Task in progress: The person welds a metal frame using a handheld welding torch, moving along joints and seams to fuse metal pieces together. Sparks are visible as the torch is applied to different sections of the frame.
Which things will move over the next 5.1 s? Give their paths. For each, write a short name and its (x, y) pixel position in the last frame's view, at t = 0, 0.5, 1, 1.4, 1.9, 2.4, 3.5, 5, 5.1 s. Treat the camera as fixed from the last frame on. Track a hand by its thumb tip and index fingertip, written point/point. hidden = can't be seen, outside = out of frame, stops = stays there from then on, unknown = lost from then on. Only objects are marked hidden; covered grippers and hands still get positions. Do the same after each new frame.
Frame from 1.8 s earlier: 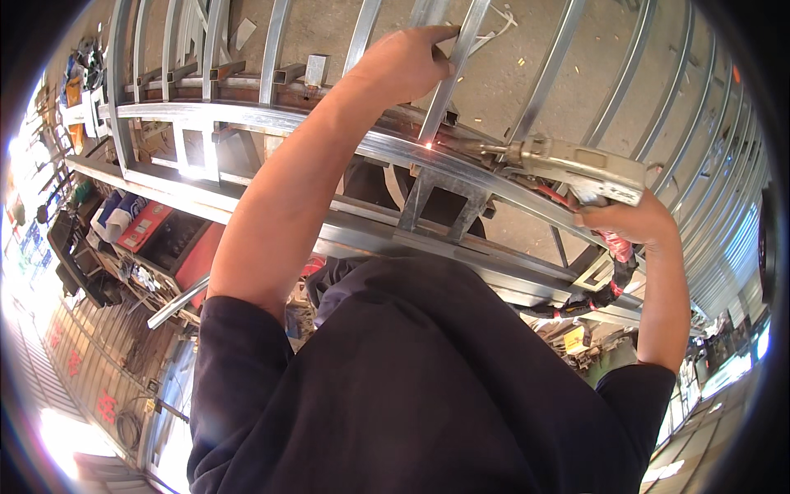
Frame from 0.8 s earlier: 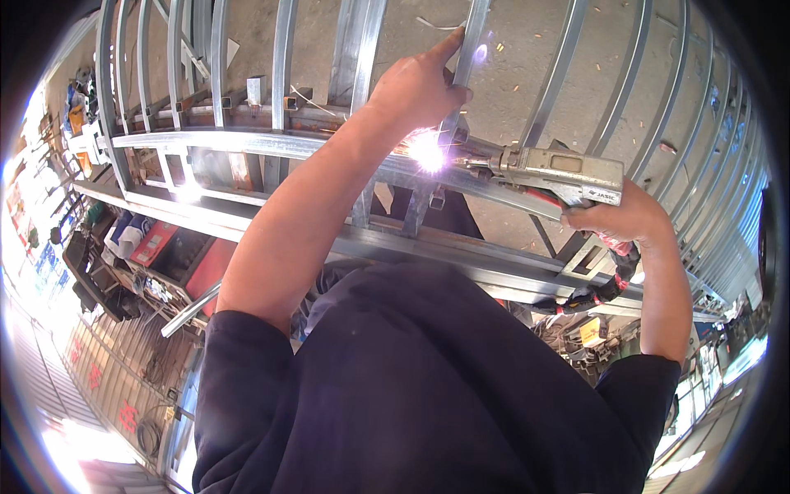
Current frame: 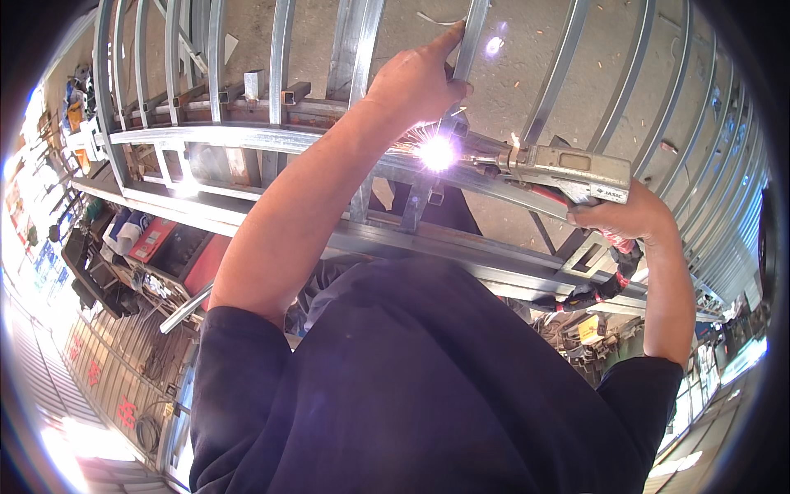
silver handheld welding torch: (569, 172) (574, 177) (600, 212) (406, 216) (193, 229) (158, 191) (175, 179) (205, 198) (206, 197)
left hand: (462, 91)/(453, 27) (462, 92)/(454, 29) (306, 101)/(287, 84) (239, 166)/(194, 158) (216, 150)/(188, 133) (215, 152)/(192, 130) (222, 163)/(192, 134) (213, 151)/(192, 131) (212, 151)/(191, 131)
right hand: (574, 220)/(568, 185) (579, 223)/(573, 197) (591, 269)/(598, 226) (404, 288)/(422, 217) (211, 275)/(200, 207) (174, 215)/(152, 175) (192, 192)/(162, 166) (223, 216)/(191, 183) (224, 215)/(191, 182)

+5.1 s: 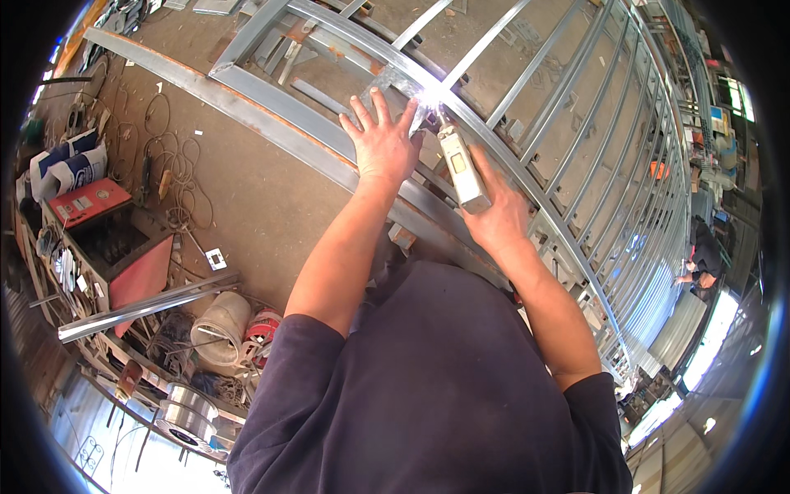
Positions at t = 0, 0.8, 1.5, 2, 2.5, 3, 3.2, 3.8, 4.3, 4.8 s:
silver handheld welding torch: (462, 168) (465, 169) (465, 146) (433, 136) (437, 137) (434, 139) (436, 140) (483, 166) stops
left hand: (420, 133)/(412, 100) (417, 134)/(408, 98) (296, 142)/(285, 155) (290, 148)/(284, 167) (290, 148)/(284, 168) (292, 145)/(287, 165) stops
right hand: (465, 194)/(473, 146) (467, 197)/(477, 146) (471, 185)/(462, 174) (440, 169)/(431, 162) (439, 171)/(432, 165) (440, 177)/(437, 173) (441, 178)/(438, 174) (490, 202)/(483, 193) (483, 202)/(475, 194) (484, 205)/(478, 197)

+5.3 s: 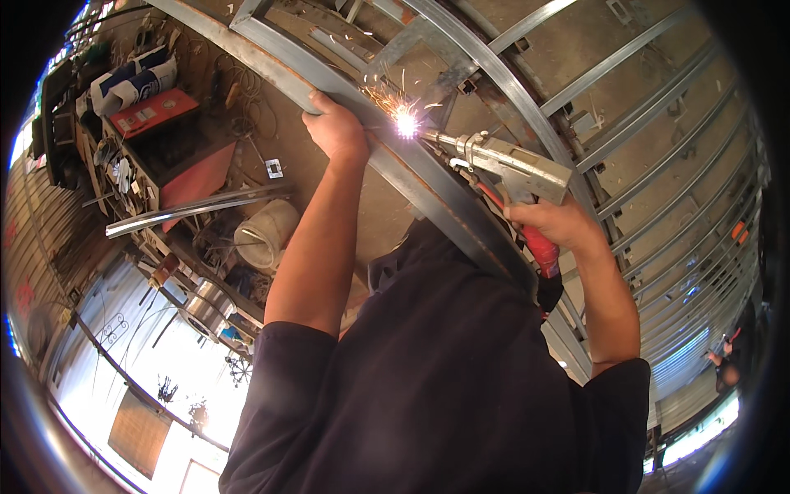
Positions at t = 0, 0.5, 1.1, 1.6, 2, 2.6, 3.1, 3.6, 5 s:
silver handheld welding torch: (516, 165) (614, 256) (615, 337) (601, 328) (592, 311) (591, 307) (592, 308) (592, 311) (584, 294)
left hand: (312, 91)/(318, 106) (308, 86)/(312, 101) (561, 244)/(550, 204) (566, 253)/(539, 203) (563, 250)/(536, 200) (563, 248)/(536, 200) (562, 249)/(537, 202) (565, 238)/(539, 194) (458, 203)/(408, 205)
right hand: (509, 212)/(506, 196) (588, 290)/(593, 265) (603, 363)/(611, 336) (594, 355)/(597, 326) (587, 337)/(587, 310) (586, 334)/(586, 304) (587, 336)/(586, 305) (587, 341)/(587, 310) (576, 321)/(573, 305)

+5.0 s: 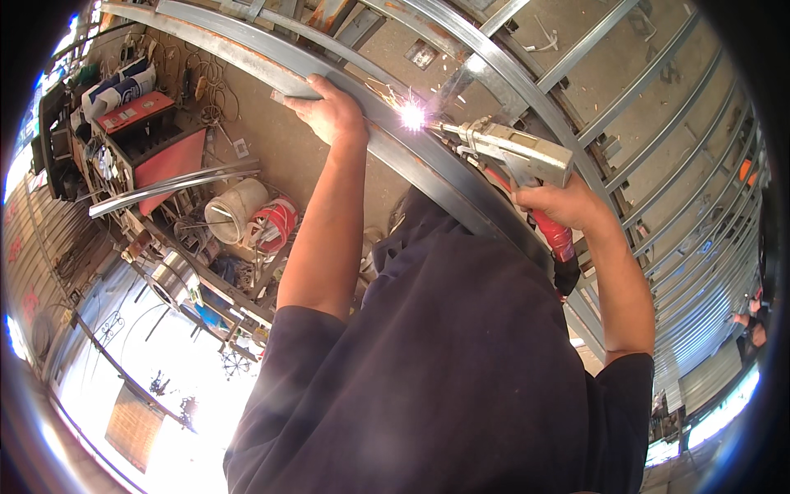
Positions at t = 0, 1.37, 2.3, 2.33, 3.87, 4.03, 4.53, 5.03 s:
silver handheld welding torch: (518, 153) (502, 148) (499, 151) (499, 151) (529, 196) (530, 196) (533, 202) (556, 278)
left hand: (312, 74)/(282, 100) (328, 71)/(294, 96) (335, 70)/(299, 92) (335, 70)/(299, 92) (332, 72)/(296, 92) (333, 71)/(296, 91) (331, 72)/(297, 93) (325, 69)/(290, 89)
right hand: (518, 196)/(511, 177) (497, 181)/(518, 121) (492, 182)/(512, 122) (493, 183)/(513, 122) (523, 221)/(545, 174) (525, 222)/(548, 175) (526, 227)/(550, 179) (539, 299)/(575, 261)

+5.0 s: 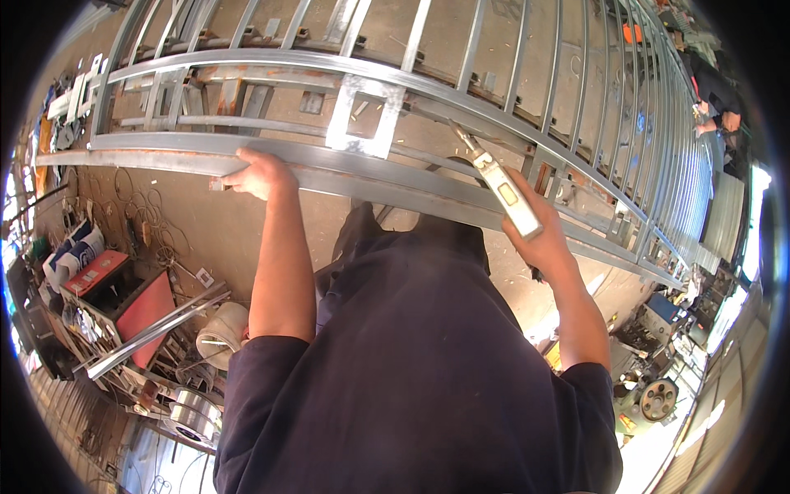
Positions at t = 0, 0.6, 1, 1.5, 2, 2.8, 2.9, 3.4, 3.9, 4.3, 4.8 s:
silver handheld welding torch: (506, 194) (676, 220) (666, 120) (537, 79) (525, 81) (529, 84) (529, 85) (532, 88) (563, 102) (559, 111) (561, 112)
left hand: (241, 148)/(221, 181) (324, 136)/(284, 138) (442, 2)/outside (459, 50)/(439, 47) (458, 49)/(441, 48) (445, 53)/(435, 56) (446, 56)/(435, 56) (452, 48)/(442, 56) (504, 57)/(488, 46) (510, 70)/(490, 60) (508, 71)/(487, 60)
right hand: (507, 223)/(509, 168) (673, 245)/(678, 214) (680, 165)/(669, 141) (554, 99)/(528, 90) (541, 102)/(525, 97) (544, 102)/(518, 95) (543, 104)/(518, 95) (547, 107)/(521, 98) (579, 121)/(559, 110) (576, 129)/(552, 116) (578, 131)/(553, 119)

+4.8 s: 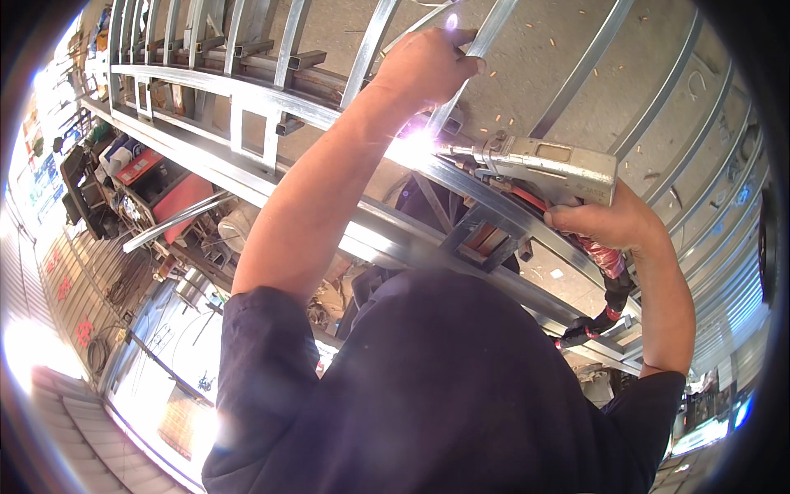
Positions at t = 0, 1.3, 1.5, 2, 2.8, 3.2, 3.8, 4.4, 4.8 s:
silver handheld welding torch: (553, 169) (606, 218) (603, 221) (601, 220) (606, 228) (623, 243) (632, 250) stops
left hand: (483, 67)/(466, 38) (549, 122)/(540, 85) (545, 124)/(538, 86) (537, 119)/(536, 84) (538, 122)/(538, 84) (542, 121)/(537, 83) (589, 166)/(588, 128) stops
right hand: (553, 220)/(540, 172) (601, 261)/(592, 226) (600, 264)/(592, 231) (598, 265)/(587, 225) (598, 270)/(591, 234) (611, 284)/(610, 254) (621, 289)/(619, 253) stops

